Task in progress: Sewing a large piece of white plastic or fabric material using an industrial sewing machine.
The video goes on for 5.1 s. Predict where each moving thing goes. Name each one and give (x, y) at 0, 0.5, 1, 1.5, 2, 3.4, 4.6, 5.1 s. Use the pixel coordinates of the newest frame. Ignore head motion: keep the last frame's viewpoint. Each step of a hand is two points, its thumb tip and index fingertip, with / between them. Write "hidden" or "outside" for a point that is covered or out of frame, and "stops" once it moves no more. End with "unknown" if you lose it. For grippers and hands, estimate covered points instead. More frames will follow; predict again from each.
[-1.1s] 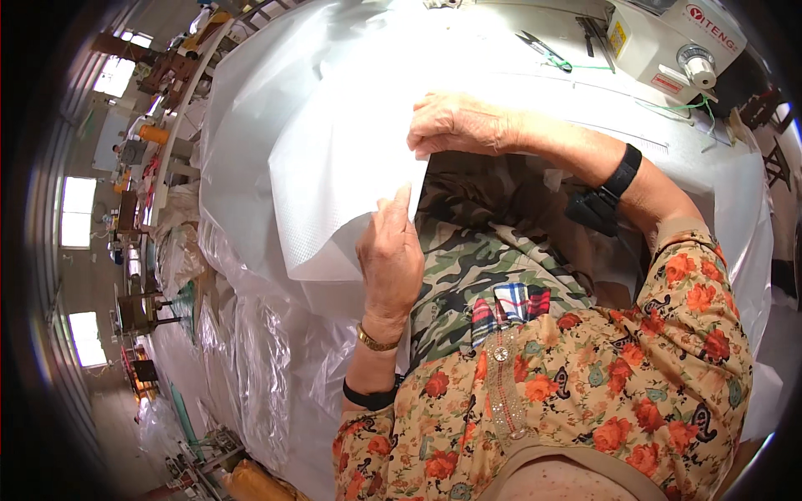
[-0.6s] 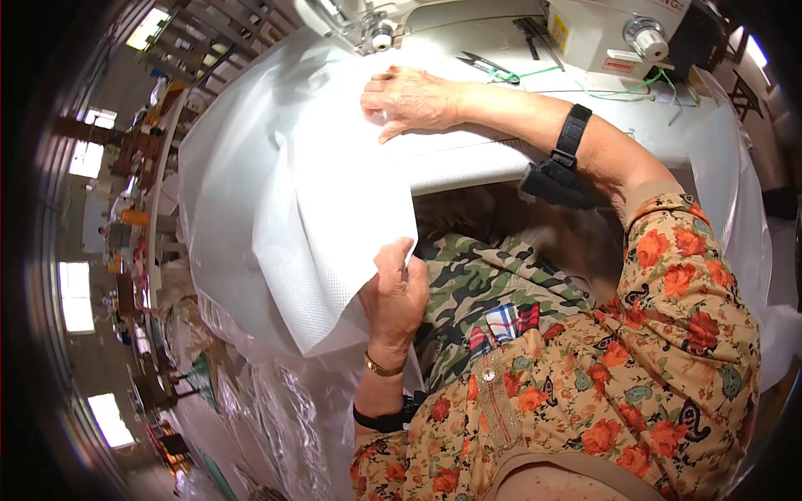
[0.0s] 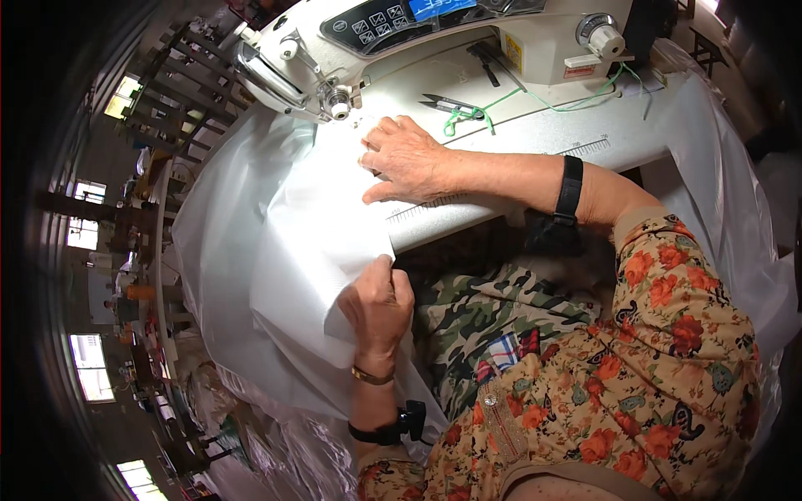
large white woven plastic bag with clear liner: (291, 257) (281, 260) (279, 268) (281, 254) (272, 259) (308, 252) (297, 296) (294, 303)
left hand: (389, 269)/(391, 263) (366, 194)/(361, 207) (361, 177)/(357, 179) (369, 195)/(368, 194) (356, 173)/(355, 172) (270, 229)/(267, 234) (407, 336)/(393, 317) (295, 298)/(275, 278)
right hand: (373, 202)/(373, 163) (371, 180)/(370, 162) (366, 158)/(367, 157) (378, 167)/(377, 168) (371, 167)/(370, 165) (383, 159)/(372, 157) (413, 306)/(428, 307) (406, 320)/(416, 327)

